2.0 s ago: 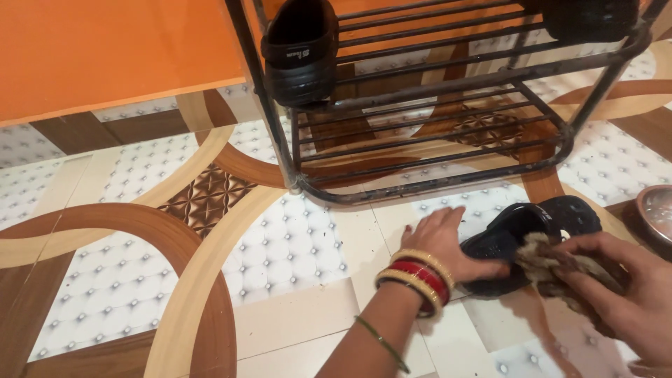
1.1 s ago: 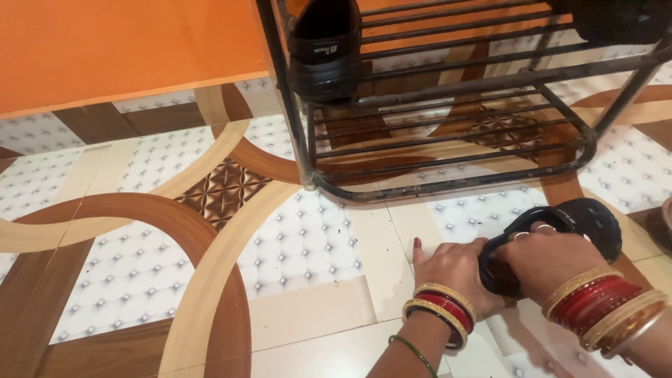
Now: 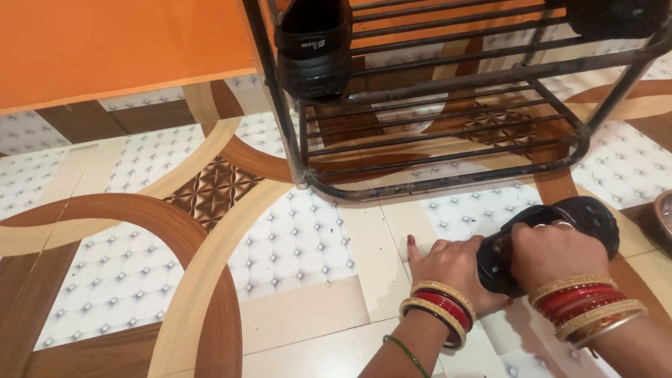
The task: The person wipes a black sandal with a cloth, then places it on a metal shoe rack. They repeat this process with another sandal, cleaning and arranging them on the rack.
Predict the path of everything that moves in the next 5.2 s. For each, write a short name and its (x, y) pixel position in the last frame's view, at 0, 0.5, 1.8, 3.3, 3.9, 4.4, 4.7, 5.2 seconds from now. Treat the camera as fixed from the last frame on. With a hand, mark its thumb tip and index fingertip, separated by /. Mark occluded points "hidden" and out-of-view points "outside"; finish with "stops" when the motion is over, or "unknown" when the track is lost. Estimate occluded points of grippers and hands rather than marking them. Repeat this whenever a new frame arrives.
black clog sandal: (556, 223) (555, 222) (546, 243) (566, 220) (638, 110) outside outside (546, 3)
brownish cleaning cloth: (503, 253) (503, 250) (591, 324) (607, 331) hidden hidden hidden hidden
left hand: (511, 309)/(476, 248) (516, 306)/(477, 250) (520, 305)/(478, 258) (520, 245)/(500, 227) (591, 145)/(535, 123) (638, 27)/(534, 24) (611, 8)/(502, 4) (576, 19)/(472, 47)
right hand: (521, 249)/(524, 251) (513, 248)/(517, 244) (577, 318)/(577, 303) (568, 246)/(600, 216) (661, 169)/outside outside outside/(668, 9) (579, 68)/(592, 25)

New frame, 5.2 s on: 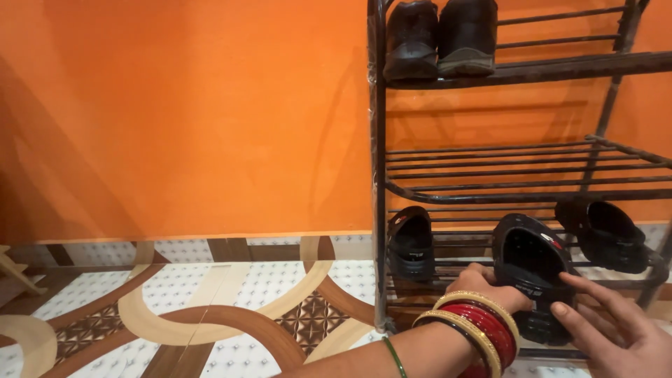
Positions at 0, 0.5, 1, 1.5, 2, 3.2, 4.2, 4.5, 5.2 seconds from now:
black clog sandal: (532, 275) (540, 274) (579, 272) (639, 278) (660, 263) (506, 258) (502, 253) (513, 261) (536, 250)
left hand: (532, 304)/(498, 287) (537, 305)/(503, 287) (578, 302)/(537, 280) (640, 311)/(588, 285) (661, 291)/(602, 266) (505, 272)/(472, 260) (497, 259)/(468, 250) (498, 257)/(468, 249) (530, 246)/(486, 233)
right hand: (558, 306)/(567, 280) (562, 310)/(580, 282) (612, 312)/(637, 281) outside outside (534, 287)/(553, 266) (532, 277)/(551, 255) (551, 286)/(573, 269) (570, 280)/(576, 248)

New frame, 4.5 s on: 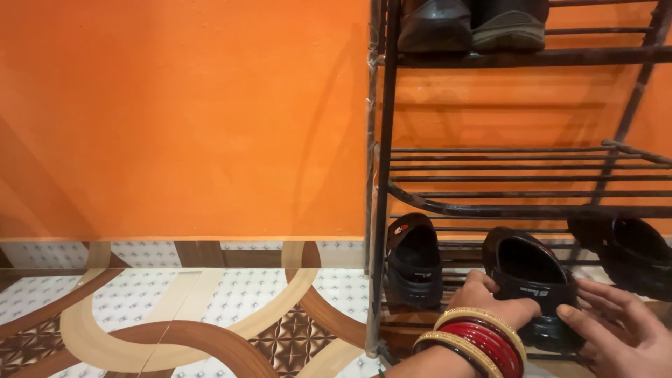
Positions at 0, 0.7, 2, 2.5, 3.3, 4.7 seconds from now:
black clog sandal: (530, 286) (574, 282) outside (662, 189) (647, 156) (658, 154)
left hand: (524, 287)/(481, 271) (588, 286)/(516, 259) outside/(602, 214) (644, 237)/(594, 211) (668, 182)/(615, 170) outside/(640, 168)
right hand: (570, 314)/(592, 293) (608, 316)/(615, 277) outside outside outside outside

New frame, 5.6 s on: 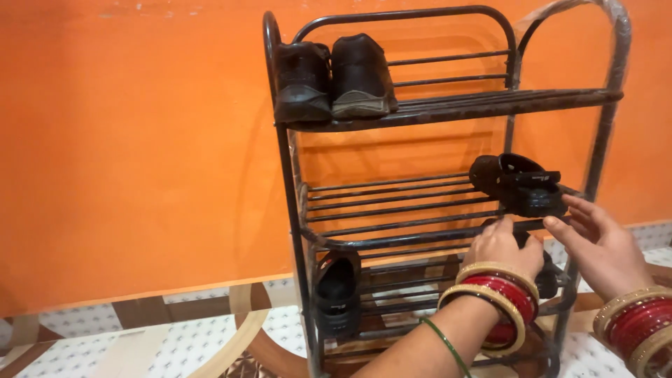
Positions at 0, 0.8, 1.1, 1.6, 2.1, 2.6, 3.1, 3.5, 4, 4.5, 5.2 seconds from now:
black clog sandal: (538, 265) (517, 255) (515, 257) (517, 255) (497, 271) (502, 285) (535, 317) (559, 323) (591, 314) (559, 256) (467, 234)
left hand: (536, 237)/(504, 218) (523, 280)/(499, 266) (527, 296)/(502, 279) (534, 304)/(505, 283) (521, 305)/(472, 281) (530, 335)/(467, 298) (553, 364)/(512, 327) outside/(527, 328) (626, 354)/(557, 316) (612, 292)/(513, 239) (494, 257)/(443, 233)
right hand: (548, 220)/(572, 198) (526, 279)/(554, 254) (525, 289)/(547, 265) (524, 294)/(550, 277) (524, 331)/(535, 306) (537, 364)/(546, 333) outside/(596, 348) outside/(633, 350) (626, 363)/(656, 317) (583, 304)/(616, 262) (493, 278)/(519, 248)

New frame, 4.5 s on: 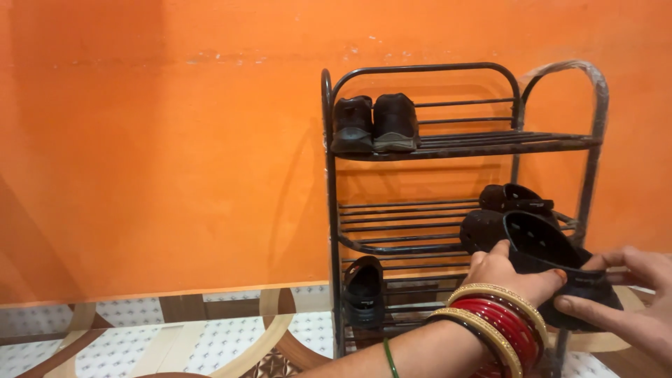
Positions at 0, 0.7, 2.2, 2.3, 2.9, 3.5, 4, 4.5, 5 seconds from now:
black clog sandal: (538, 260) (476, 246) (406, 256) (408, 262) (416, 282) (424, 325) (433, 326) (422, 320) (423, 321)
left hand: (566, 280)/(507, 250) (492, 258)/(456, 245) (400, 291)/(388, 275) (400, 290)/(392, 277) (418, 332)/(393, 304) (430, 375)/(412, 351) outside/(415, 351) (418, 373)/(396, 349) outside/(396, 359)
right hand: (563, 303)/(588, 273) (495, 284)/(516, 262) (437, 264)/(433, 261) (438, 275)/(436, 267) (455, 298)/(450, 297) (461, 358)/(455, 346) (470, 341)/(465, 351) (452, 348)/(444, 343) (447, 366)/(442, 352)

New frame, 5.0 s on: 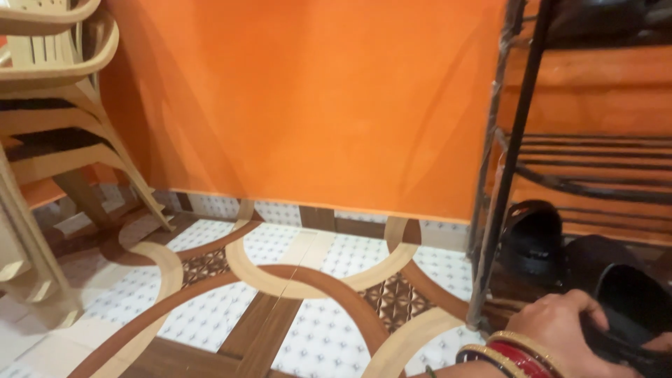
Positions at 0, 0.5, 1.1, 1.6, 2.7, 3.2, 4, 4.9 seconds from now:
black clog sandal: (622, 296) (629, 319) (657, 300) (644, 280) (596, 247) stops
left hand: outside/(588, 334) outside/(604, 350) outside/(637, 322) (655, 333)/(627, 291) (636, 302)/(577, 272) (635, 302)/(575, 275) (637, 322)/(585, 296) outside/(635, 260)
right hand: (634, 355)/(624, 335) outside/(629, 355) outside (644, 343)/outside (605, 301)/(618, 268) (618, 306)/(621, 269) (613, 319)/(643, 279) outside

